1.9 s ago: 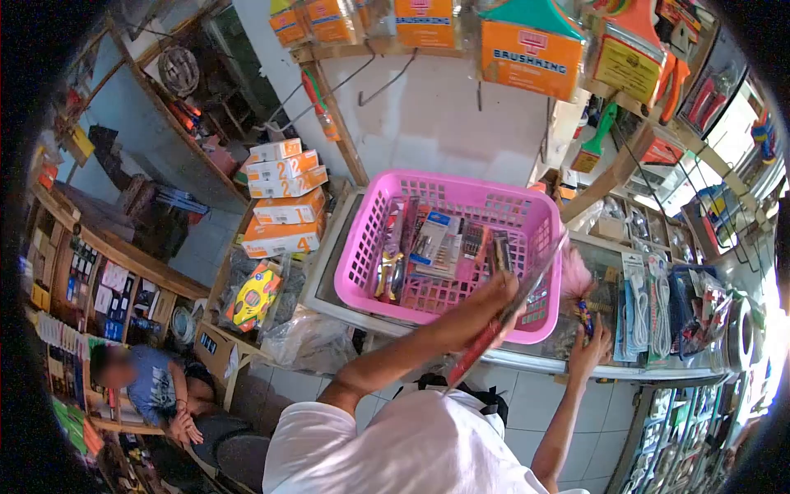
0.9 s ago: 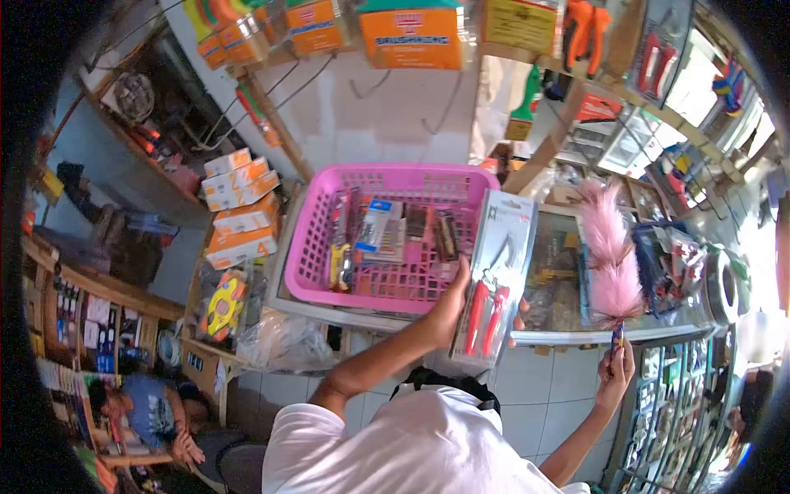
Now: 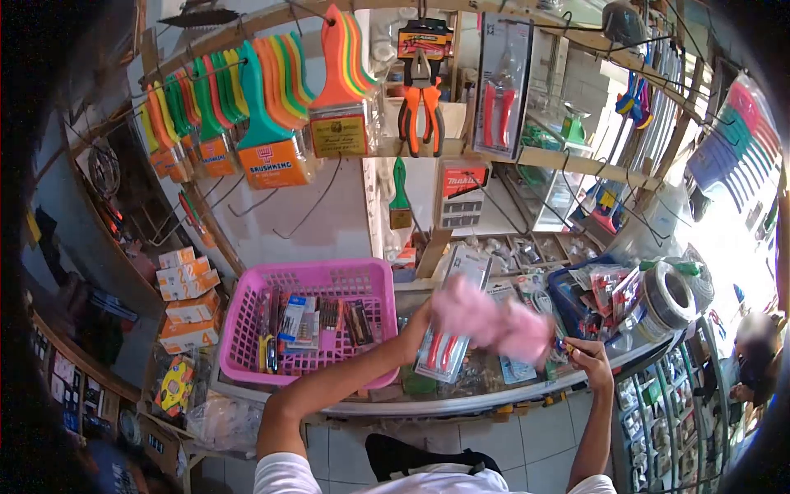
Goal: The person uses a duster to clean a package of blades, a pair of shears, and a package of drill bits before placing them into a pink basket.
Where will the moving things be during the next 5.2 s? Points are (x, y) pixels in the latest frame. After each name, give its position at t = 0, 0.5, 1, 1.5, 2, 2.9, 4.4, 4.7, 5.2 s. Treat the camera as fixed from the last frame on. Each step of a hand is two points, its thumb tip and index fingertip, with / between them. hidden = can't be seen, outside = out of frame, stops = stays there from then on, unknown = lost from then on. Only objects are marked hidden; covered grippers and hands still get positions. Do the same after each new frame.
pink feather duster: (500, 325) (504, 319) (505, 311) (506, 287) (512, 281) (496, 304) (474, 344) (472, 362) (477, 356)
packaged red-handled pruning shears: (453, 315) (449, 312) (451, 315) (445, 310) (446, 309) (448, 307) (441, 300) stops
left hand: (437, 293)/(469, 301) (431, 289)/(466, 305) (432, 293)/(470, 311) (425, 289)/(465, 304) (432, 292)/(467, 306) (426, 286)/(467, 304) (413, 282)/(458, 296) stops
right hand: (573, 349)/(566, 338) (569, 349)/(560, 339) (567, 345)/(557, 337) (564, 338)/(554, 329) (568, 335)/(560, 326) (567, 332)/(559, 321) (551, 351)/(544, 343) stops

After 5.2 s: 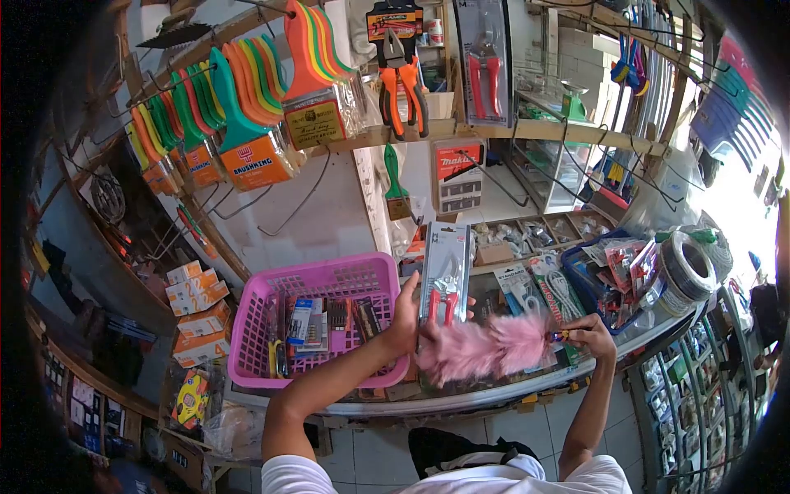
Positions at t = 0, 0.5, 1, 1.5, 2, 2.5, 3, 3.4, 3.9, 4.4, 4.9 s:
pink feather duster: (491, 346) (495, 368) (499, 336) (505, 296) (504, 295) (503, 299) (487, 356) (487, 330) (525, 282) (471, 331) (421, 299)
packaged red-handled pruning shears: (444, 289) (448, 293) (450, 286) (448, 316) (451, 314) (453, 313) (449, 304) (446, 304) (444, 303) (445, 301) (457, 290)
left hand: (417, 269)/(463, 280) (424, 273)/(467, 287) (428, 296)/(456, 298) (426, 275)/(457, 282) (423, 276)/(455, 287) (422, 275)/(456, 285) (414, 272)/(445, 283) (410, 274)/(446, 283) (429, 278)/(454, 286) (434, 281)/(463, 288) (436, 286)/(474, 288)
right hand: (572, 334)/(563, 327) (572, 344)/(565, 337) (587, 332)/(576, 325) (580, 325)/(575, 316) (581, 320)/(573, 315) (580, 319)/(572, 313) (571, 342)/(562, 335) (567, 347)/(559, 342) (576, 332)/(573, 320) (482, 360)/(487, 336) (485, 366)/(468, 324)

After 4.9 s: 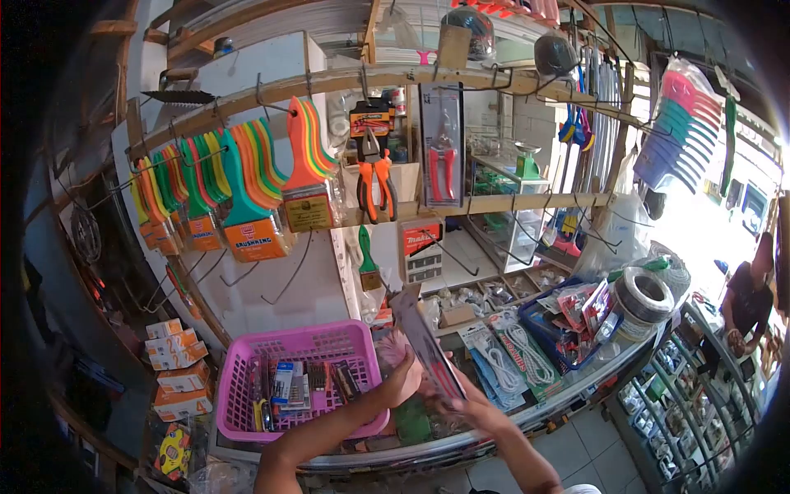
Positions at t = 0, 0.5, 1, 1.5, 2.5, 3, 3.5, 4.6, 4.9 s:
pink feather duster: (395, 354) (395, 354) (395, 354) (395, 354) (395, 354) (395, 354) (395, 354) (422, 370) (423, 369)
packaged red-handled pruning shears: (427, 346) (596, 183) (560, 172) (558, 174) (466, 153) (437, 145) (442, 160) stops
packaged yellow-handled shears: (260, 396) (260, 396) (260, 396) (260, 396) (260, 396) (260, 396) hidden (249, 389) (251, 376)
left hand: (409, 345)/(440, 344) (416, 343)/(447, 352) (423, 347)/(447, 356) (467, 340)/(471, 305) (495, 148)/(470, 121) (419, 221)/(410, 179) (261, 353)/(268, 335) (255, 378)/(251, 369) (244, 357)/(239, 351)
right hand: (456, 403)/(438, 373) (589, 268)/(630, 205) (563, 255)/(602, 186) (553, 260)/(602, 179) (457, 227)/(498, 170) (415, 204)/(446, 160) (457, 318)/(463, 269) (462, 420)/(463, 395) (459, 413)/(464, 398)

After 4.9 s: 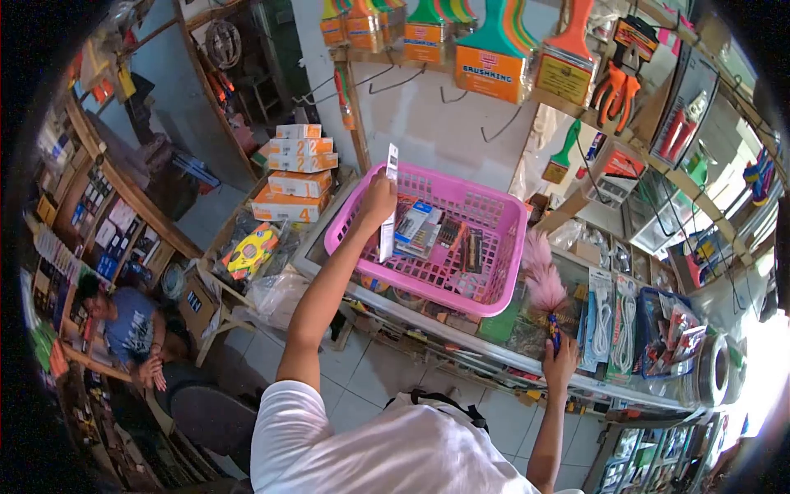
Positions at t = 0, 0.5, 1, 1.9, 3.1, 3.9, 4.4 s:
pink feather duster: (544, 282) (557, 286) (579, 333) (482, 375) (485, 370) (533, 346) (522, 351)
packaged yellow-handled shears: (389, 204) (427, 269) (477, 364) (464, 336) (453, 321) (458, 351) (458, 352)
left hand: (390, 182)/(387, 174) (424, 225)/(437, 218) (468, 331)/(496, 349) (430, 327)/(462, 362) (419, 311)/(454, 321) (433, 331)/(471, 354) (438, 340)/(470, 359)
right hand: (549, 343)/(562, 332) (564, 357)/(562, 351) (560, 420)/(554, 405) (537, 428)/(534, 421) (524, 433)/(527, 422) (555, 421)/(551, 413) (558, 418)/(555, 411)

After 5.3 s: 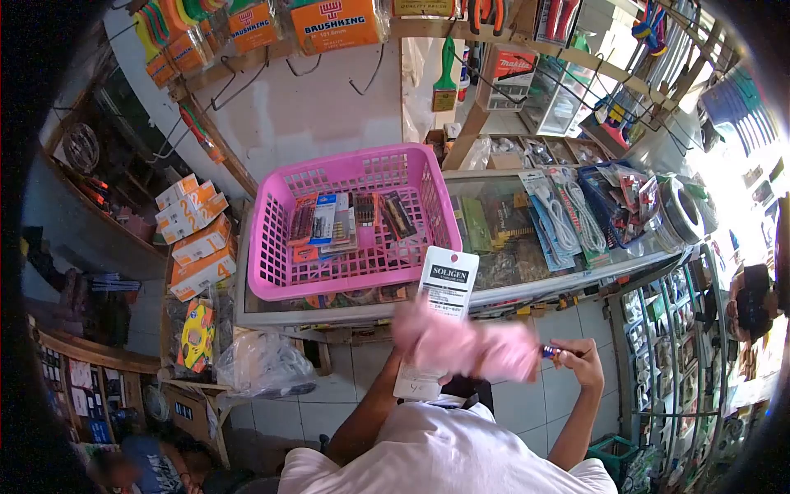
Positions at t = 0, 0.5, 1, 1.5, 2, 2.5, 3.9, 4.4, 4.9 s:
pink feather duster: (475, 346) (463, 375) (485, 357) (487, 344) (499, 366) (503, 366) (494, 361) (486, 382) (495, 375)
packaged yellow-handled shears: (436, 324) (435, 320) (442, 324) (437, 359) (431, 354) (435, 351) (422, 324) (409, 313) (408, 312)
left hand: (403, 334)/(450, 334) (401, 326)/(450, 323) (418, 325)/(453, 319) (410, 346)/(448, 342) (395, 343)/(441, 346) (401, 340)/(442, 343) (385, 317)/(441, 324) (371, 311)/(428, 314) (374, 309)/(433, 312)
right hand: (560, 350)/(551, 342) (546, 373)/(541, 365) (561, 370)/(553, 362) (563, 364)/(556, 357) (576, 370)/(569, 365) (580, 370)/(572, 364) (570, 373)/(565, 365) (566, 378)/(562, 367) (579, 375)/(574, 365)

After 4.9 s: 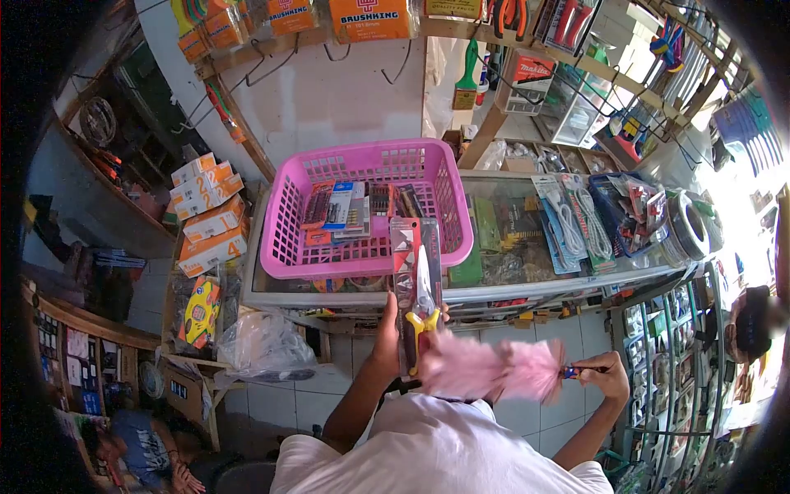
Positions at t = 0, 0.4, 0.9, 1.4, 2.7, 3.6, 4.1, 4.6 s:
pink feather duster: (496, 369) (496, 365) (492, 339) (497, 326) (501, 298) (510, 287) (468, 348) (468, 382)
packaged yellow-handled shears: (417, 298) (429, 304) (432, 309) (438, 315) (438, 334) (435, 331) (433, 315) (416, 310)
left hand: (384, 292)/(441, 300) (398, 297)/(450, 304) (402, 302)/(448, 307) (413, 309)/(446, 316) (415, 315)/(457, 330) (412, 314)/(459, 333) (405, 309)/(447, 322) (388, 298)/(436, 303)
right hand: (579, 374)/(575, 364) (577, 376)/(573, 364) (572, 371)/(568, 359) (575, 355)/(571, 344) (575, 336)/(571, 322) (574, 337)/(567, 324) (557, 352)/(551, 344) (553, 360)/(547, 354)

